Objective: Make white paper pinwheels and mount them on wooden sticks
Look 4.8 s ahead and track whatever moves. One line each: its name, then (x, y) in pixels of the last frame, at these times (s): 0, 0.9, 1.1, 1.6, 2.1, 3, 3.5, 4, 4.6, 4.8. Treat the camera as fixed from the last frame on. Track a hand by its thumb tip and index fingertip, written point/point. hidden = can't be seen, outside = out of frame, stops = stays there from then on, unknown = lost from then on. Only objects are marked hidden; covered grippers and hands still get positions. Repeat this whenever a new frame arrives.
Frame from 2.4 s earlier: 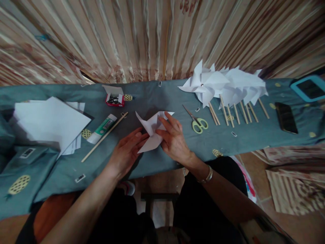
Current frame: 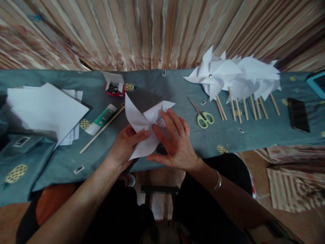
white paper pinwheel: (149, 126) (149, 129) (149, 129) (149, 128) (144, 121) (145, 127) (147, 132) (151, 134) stops
left hand: (155, 132)/(151, 126) (153, 129)/(150, 126) (153, 130)/(150, 126) (151, 128)/(148, 125) (147, 122)/(143, 120) (146, 129)/(145, 123) (147, 132)/(147, 127) (150, 135)/(150, 130) stops
right hand: (145, 159)/(151, 128) (144, 165)/(150, 132) (144, 166)/(149, 132) (156, 157)/(158, 122) (190, 115)/(181, 105) (166, 99)/(165, 99) (113, 85)/(114, 88) (114, 90)/(116, 93) (109, 81)/(112, 87) (108, 72)/(110, 79)

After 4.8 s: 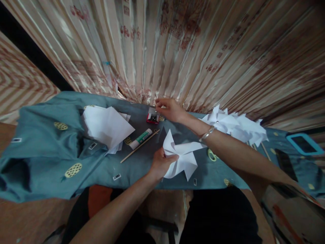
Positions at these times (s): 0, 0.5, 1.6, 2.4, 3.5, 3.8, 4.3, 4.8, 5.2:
white paper pinwheel: (179, 156) (170, 141) (172, 142) (180, 152) (181, 154) stops
left hand: (180, 156)/(178, 152) (174, 142)/(167, 139) (175, 143)/(168, 138) (184, 152)/(177, 146) (187, 155)/(179, 149) (186, 156)/(179, 149) (187, 156)/(179, 148) (189, 157)/(179, 146) (187, 158)/(177, 145)
right hand: (157, 109)/(157, 112) (196, 147)/(192, 149) (192, 153)/(191, 153) (186, 159)/(184, 160) (184, 157)/(183, 159) (184, 157)/(184, 159) (184, 157)/(184, 159) (184, 156)/(186, 155) (184, 157)/(193, 141)

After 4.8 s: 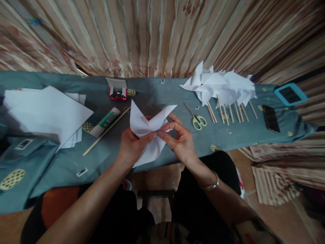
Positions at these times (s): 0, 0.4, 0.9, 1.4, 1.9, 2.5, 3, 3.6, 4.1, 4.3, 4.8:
left hand: (161, 133)/(152, 123) (161, 135)/(151, 122) (162, 136)/(151, 123) (161, 137)/(153, 124) (160, 136)/(152, 125) (156, 134)/(147, 125) (153, 134)/(146, 126) (151, 133)/(142, 123) (151, 136)/(145, 125) stops
right hand: (159, 133)/(162, 132) (158, 134)/(170, 113) (160, 135)/(170, 116) (160, 137)/(166, 123) (159, 136)/(166, 122) (156, 136)/(162, 121) (154, 136)/(159, 124) (152, 135)/(157, 126) stops

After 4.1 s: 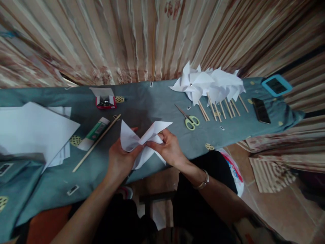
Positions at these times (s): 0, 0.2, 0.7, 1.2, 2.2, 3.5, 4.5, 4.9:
white paper pinwheel: (143, 144) (144, 144) (144, 143) (144, 144) (144, 143) (157, 142) (161, 156) (161, 158)
wooden stick: (97, 143) (97, 143) (97, 143) (97, 143) (97, 143) (109, 137) (138, 168) (150, 148)
left hand: (144, 143)/(137, 132) (144, 143)/(138, 134) (145, 143)/(138, 133) (145, 142)/(137, 131) (147, 144)/(137, 131) (116, 131)/(118, 131) (148, 150)/(149, 146) (147, 152)/(151, 151)
right hand: (145, 143)/(151, 133) (145, 143)/(151, 134) (146, 142)/(150, 134) (146, 142)/(149, 134) (146, 143)/(150, 133) (161, 143)/(164, 125) (175, 150)/(178, 126) (175, 152)/(175, 129)

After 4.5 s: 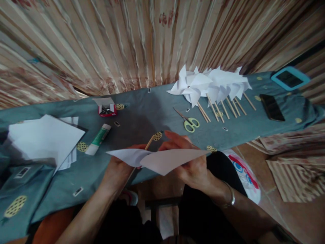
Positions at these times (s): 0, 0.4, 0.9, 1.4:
wooden stick: (133, 171) (147, 152) (153, 151) (155, 152)
left hand: (143, 154)/(146, 150) (144, 156)/(149, 155) (143, 160)/(149, 160) (146, 160)/(152, 161)

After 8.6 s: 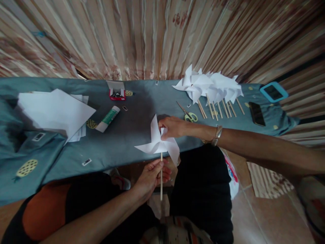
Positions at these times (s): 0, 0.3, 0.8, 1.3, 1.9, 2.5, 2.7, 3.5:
white paper pinwheel: (160, 141) (160, 142) (160, 141) (159, 141) (159, 120) (142, 87) (146, 87) (142, 83)
wooden stick: (161, 173) (162, 172) (163, 171) (163, 171) (159, 153) (150, 122) (151, 121) (150, 120)
small metal thumbtack: hidden hidden hidden hidden (159, 119) (142, 87) (146, 87) (142, 83)
left hand: (169, 161)/(169, 164) (169, 160)/(169, 164) (169, 159)/(169, 163) (170, 159)/(169, 163) (166, 142)/(164, 146) (155, 114)/(155, 118) (156, 116)/(156, 116) (156, 123)/(153, 120)
right hand: (163, 138)/(160, 133) (163, 138)/(160, 133) (163, 139)/(160, 134) (163, 139)/(160, 133) (170, 106)/(171, 98) (152, 137)/(152, 136) (149, 137)/(151, 137) (157, 126)/(156, 127)

